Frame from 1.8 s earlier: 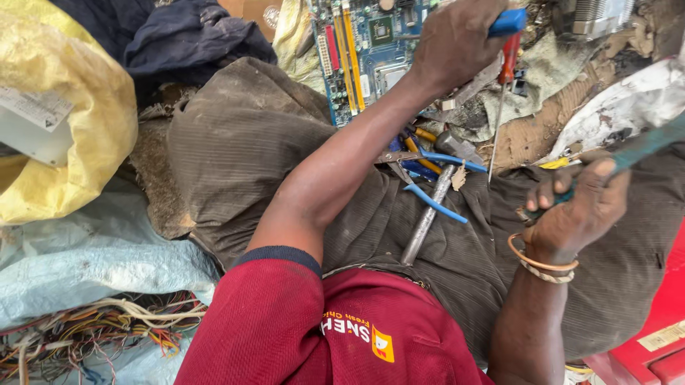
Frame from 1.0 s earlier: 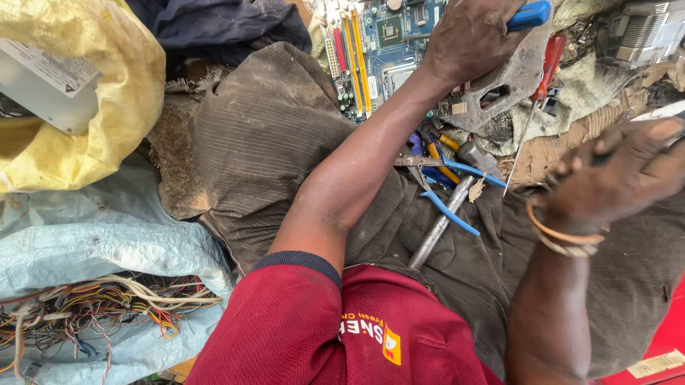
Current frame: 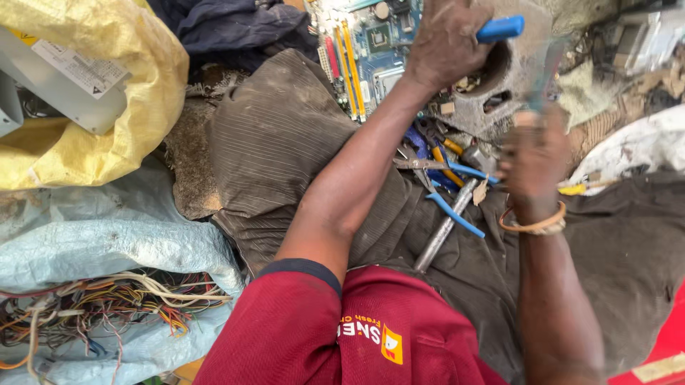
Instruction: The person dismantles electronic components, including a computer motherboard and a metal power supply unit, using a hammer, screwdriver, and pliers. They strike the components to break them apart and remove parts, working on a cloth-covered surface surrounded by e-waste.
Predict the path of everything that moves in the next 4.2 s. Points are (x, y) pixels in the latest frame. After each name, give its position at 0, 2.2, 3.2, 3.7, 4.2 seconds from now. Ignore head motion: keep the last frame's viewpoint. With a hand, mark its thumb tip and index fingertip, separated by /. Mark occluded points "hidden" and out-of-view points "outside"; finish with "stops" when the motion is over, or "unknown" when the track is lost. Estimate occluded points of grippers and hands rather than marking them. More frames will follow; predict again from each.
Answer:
blue-handled screwdriver: (495, 30) hidden (461, 38) (481, 74) (474, 78)
teal metal chisel: (541, 91) (556, 180) stops
small square chip: (379, 37) hidden hidden (507, 105) (503, 107)
right hand: (525, 118)/(523, 104) (549, 176)/(562, 172) (515, 151)/(501, 138) (517, 133)/(534, 119) (525, 147)/(528, 124)

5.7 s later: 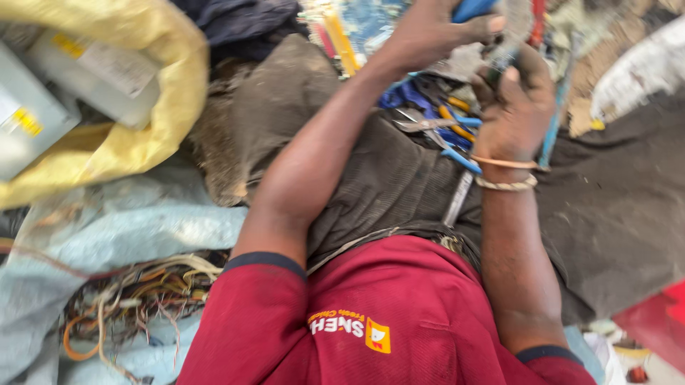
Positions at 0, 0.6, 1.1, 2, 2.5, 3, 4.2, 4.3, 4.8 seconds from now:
blue-handled screwdriver: (471, 10) outside outside (503, 98) (509, 131) (509, 122) hidden hidden hidden
blue computer motherboard: (364, 27) (364, 27) (364, 27) (364, 27) (379, 22) (411, 36) (549, 39) (543, 51) (535, 61)
small square chip: (497, 66) (602, 47) (449, 197) hidden hidden hidden hidden hidden hidden
left hand: (495, 29)/(482, 21) outside outside (480, 113)/(526, 52) outside outside outside outside outside
right hand: (513, 73)/(524, 50) (626, 47)/(625, 28) (452, 174)/(447, 171) (510, 79)/(525, 65) (516, 114)/(520, 111) (506, 124)/(527, 111) (558, 73)/(573, 69) (559, 77)/(571, 71) (557, 89)/(569, 80)

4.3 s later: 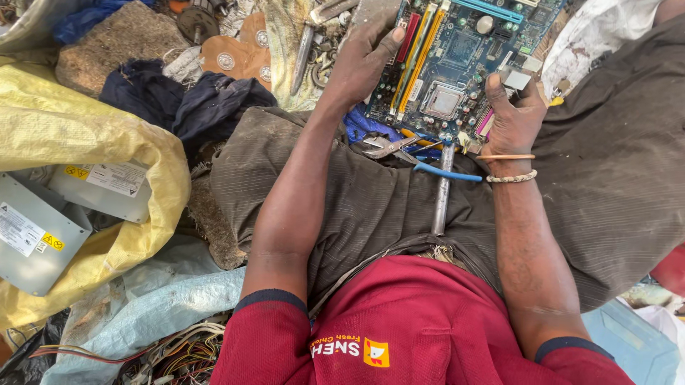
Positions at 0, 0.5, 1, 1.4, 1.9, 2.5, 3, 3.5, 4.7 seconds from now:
blue computer motherboard: (460, 64) (456, 73) (455, 73) (459, 74) (445, 86) (449, 73) (460, 86) (441, 156) hidden
left hand: (402, 33)/(399, 11) (392, 33)/(400, 22) (408, 36)/(405, 30) (411, 42)/(405, 28) (398, 39)/(387, 46) (393, 28)/(387, 37) (399, 37)/(390, 41) outside (325, 27)/(312, 26)
right hand: (491, 77)/(502, 69) (492, 88)/(501, 77) (484, 97)/(502, 86) (483, 101)/(503, 91) (500, 114)/(497, 78) (481, 106)/(510, 72) (497, 120)/(516, 88) (500, 156)/(504, 124) (497, 200)/(472, 174)

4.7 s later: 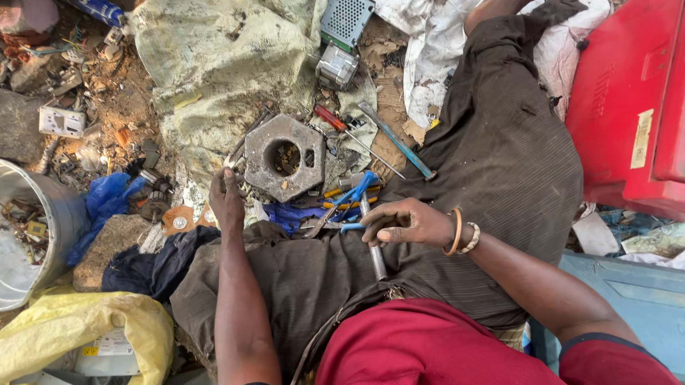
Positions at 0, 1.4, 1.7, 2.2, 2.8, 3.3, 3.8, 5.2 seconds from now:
blue-handled screwdriver: (359, 189) (359, 189) (359, 189) (359, 189) (359, 189) (359, 189) (347, 189) (325, 120)
blue-handled pliers: (334, 216) (334, 216) (334, 216) (334, 216) (334, 216) (359, 161) (342, 137) (342, 137)
steel-handled hammer: (374, 244) (374, 244) (374, 244) (374, 244) (374, 244) (374, 244) (374, 244) (358, 176)
finned aluminium heatsink: (337, 66) hidden (354, 89) (312, 155) (301, 162) (296, 164) (286, 165) (309, 151)
left hand: (229, 170)/(230, 170) (163, 164)/(194, 160) (220, 152)/(229, 147) (300, 184)/(271, 143) (280, 160)/(262, 150) (275, 163)/(262, 151) (297, 189)/(263, 153) (318, 178)/(274, 148)

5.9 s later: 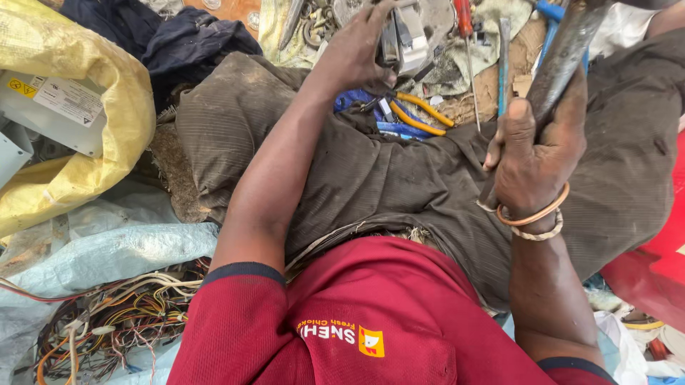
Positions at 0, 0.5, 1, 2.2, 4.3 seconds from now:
steel-handled hammer: (557, 70) (448, 136) (447, 135) (457, 59) (443, 148)
finned aluminium heatsink: (407, 38) (400, 40) (394, 41) (391, 32) (379, 22)
black cooling fan: (385, 45) (382, 42) (379, 39) (369, 37) hidden
right hand: (512, 103)/(554, 64) (442, 137)/(440, 131) (441, 137)/(437, 131) (436, 86)/(468, 49) (448, 144)/(456, 115)

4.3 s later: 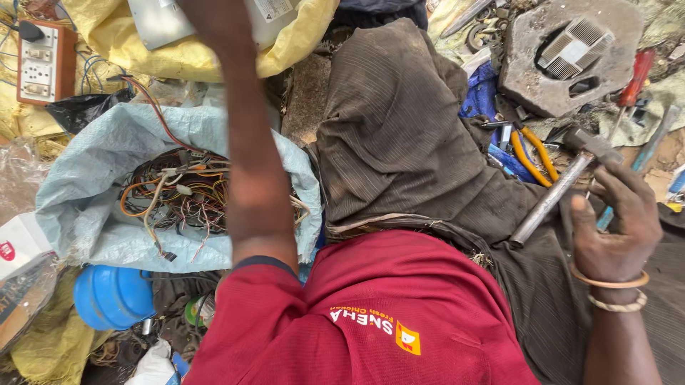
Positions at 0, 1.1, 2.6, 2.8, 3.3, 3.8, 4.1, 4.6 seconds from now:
finned aluminium heatsink: (575, 48) hidden hidden (568, 55) (630, 90) (550, 125) outside hidden
black cooling fan: hidden hidden (102, 24) (105, 8) outside outside stops
left hand: outside (487, 120)/(500, 112) outside/(93, 10) outside/(111, 5) outside (455, 57)/(457, 53) (464, 39)/(454, 37) (466, 58)/(437, 59)
right hand: (576, 192)/(600, 169) (576, 193)/(574, 189) unknown

